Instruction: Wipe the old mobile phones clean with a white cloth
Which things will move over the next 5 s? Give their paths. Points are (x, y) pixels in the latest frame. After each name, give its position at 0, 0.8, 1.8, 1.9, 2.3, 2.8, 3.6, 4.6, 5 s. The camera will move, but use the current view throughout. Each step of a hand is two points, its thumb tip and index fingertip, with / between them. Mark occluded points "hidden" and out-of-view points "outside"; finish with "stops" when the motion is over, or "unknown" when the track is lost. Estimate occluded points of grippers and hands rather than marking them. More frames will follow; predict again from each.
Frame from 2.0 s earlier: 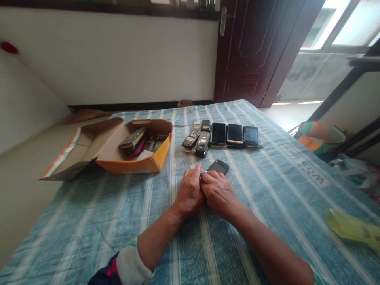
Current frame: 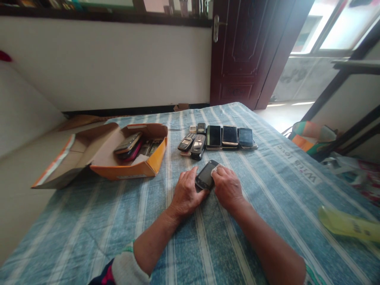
black touchscreen phone: (207, 174) (206, 172) (210, 178) (213, 181) (213, 182) (216, 183) (210, 183) (204, 184) (204, 184)
small white cloth: (214, 170) (209, 169) (214, 165) (212, 167) (214, 165) (225, 161) (228, 162) (208, 178) (208, 177)
left hand: (205, 188)/(200, 168) (206, 187)/(200, 168) (216, 192)/(208, 170) (219, 196)/(212, 174) (206, 189)/(209, 172) (210, 192)/(214, 169) (207, 194)/(206, 178) (207, 191)/(203, 167) (208, 190)/(204, 167)
right hand: (216, 176)/(213, 178) (210, 178)/(205, 178) (219, 170)/(210, 169) (218, 170)/(208, 168) (218, 168)/(209, 167) (225, 159)/(222, 157) (229, 160)/(228, 156) (214, 183)/(208, 185) (213, 182)/(207, 185)

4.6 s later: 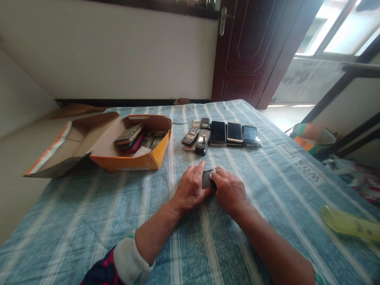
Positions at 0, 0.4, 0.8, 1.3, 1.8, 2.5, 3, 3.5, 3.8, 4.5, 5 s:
small white cloth: (213, 173) (212, 173) (213, 177) (211, 172) (214, 173) (224, 163) (222, 170) (221, 170) (219, 170) stops
right hand: (218, 179)/(211, 181) (217, 178)/(211, 180) (219, 184)/(213, 188) (217, 176)/(212, 180) (217, 180)/(214, 183) (229, 167)/(222, 169) (226, 175)/(223, 177) (206, 180)/(205, 182) (207, 179)/(203, 179) (218, 176)/(215, 180) (220, 176)/(217, 179)

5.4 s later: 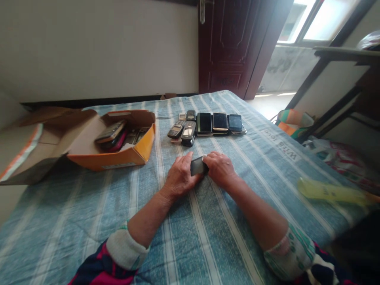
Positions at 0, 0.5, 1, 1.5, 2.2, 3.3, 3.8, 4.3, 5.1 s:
small white cloth: (204, 159) (206, 160) (208, 161) (209, 160) (209, 159) (208, 167) (199, 170) stops
right hand: (209, 162)/(206, 165) (214, 165)/(209, 168) (216, 165)/(210, 169) (217, 166)/(211, 170) (214, 165)/(210, 168) (211, 174)/(207, 177) (204, 174)/(200, 178) (205, 168)/(204, 172) (204, 170)/(204, 175)

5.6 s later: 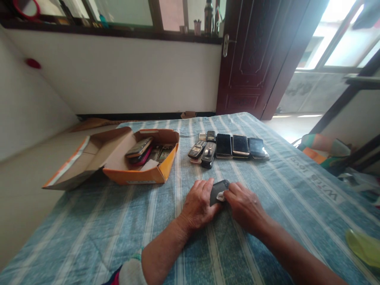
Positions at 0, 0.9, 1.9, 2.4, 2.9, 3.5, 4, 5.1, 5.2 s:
small white cloth: (221, 196) (219, 197) (225, 195) (221, 197) (221, 197) (221, 199) (214, 204) (230, 188) (231, 188)
left hand: (219, 201)/(216, 181) (217, 202)/(215, 181) (218, 203)/(215, 181) (214, 212)/(217, 181) (211, 214)/(216, 183) (210, 216)/(217, 184) (209, 211)/(217, 184) (215, 206)/(208, 195) (214, 207)/(208, 195)
right hand: (228, 196)/(227, 203) (226, 198)/(221, 200) (230, 197)/(227, 205) (225, 199)/(223, 207) (226, 198)/(224, 206) (226, 202)/(223, 210) (218, 208)/(216, 216) (238, 188)/(232, 191) (237, 187)/(232, 191)

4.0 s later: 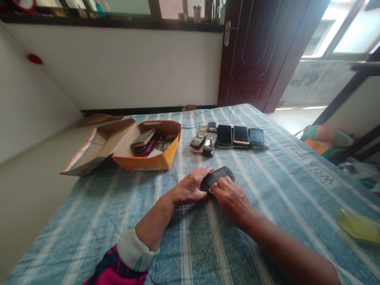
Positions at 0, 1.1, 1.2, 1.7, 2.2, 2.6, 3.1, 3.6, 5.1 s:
small white cloth: (213, 188) (229, 174) (229, 173) (232, 166) (222, 173) (204, 182) (227, 167) (219, 172) (223, 166)
left hand: (209, 194)/(217, 170) (214, 189)/(208, 180) (214, 190)/(208, 179) (209, 180)/(209, 177) (211, 185)/(209, 183) (208, 182)/(210, 183) (210, 185)/(210, 184) (209, 182)/(210, 183) (211, 181)/(210, 183)
right hand: (217, 191)/(216, 198) (236, 173)/(231, 177) (236, 173)/(231, 177) (239, 166)/(230, 168) (226, 173)/(223, 182) (207, 183)/(207, 188) (232, 166)/(228, 175) (224, 171)/(221, 180) (225, 169)/(222, 176)

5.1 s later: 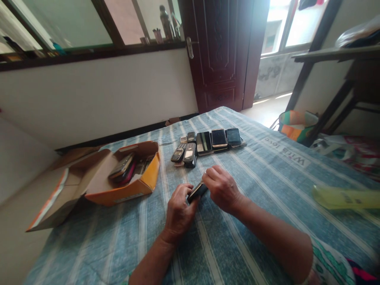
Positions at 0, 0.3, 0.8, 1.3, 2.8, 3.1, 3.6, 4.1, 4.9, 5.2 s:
black touchscreen phone: (198, 192) (201, 188) (195, 194) (202, 184) (195, 186) (190, 191) (193, 186) (194, 187) (195, 183) (193, 186)
small white cloth: (204, 177) (211, 173) (200, 181) (214, 175) (201, 174) (189, 182) (197, 172) (198, 175) (206, 177) (198, 176)
left hand: (195, 195)/(194, 197) (196, 195)/(195, 197) (195, 194)/(195, 196) (198, 192)/(197, 191) (194, 188)/(196, 187) (195, 186)/(199, 183) (191, 185)/(193, 185) (192, 187)/(194, 185) stops
right hand: (206, 179)/(206, 187) (216, 172)/(210, 176) (200, 186)/(201, 192) (216, 172)/(208, 172) (211, 177)/(198, 179) (195, 191)/(185, 191) (204, 174)/(194, 177) (205, 175)/(194, 177) (207, 175)/(200, 176) (204, 178)/(194, 179)

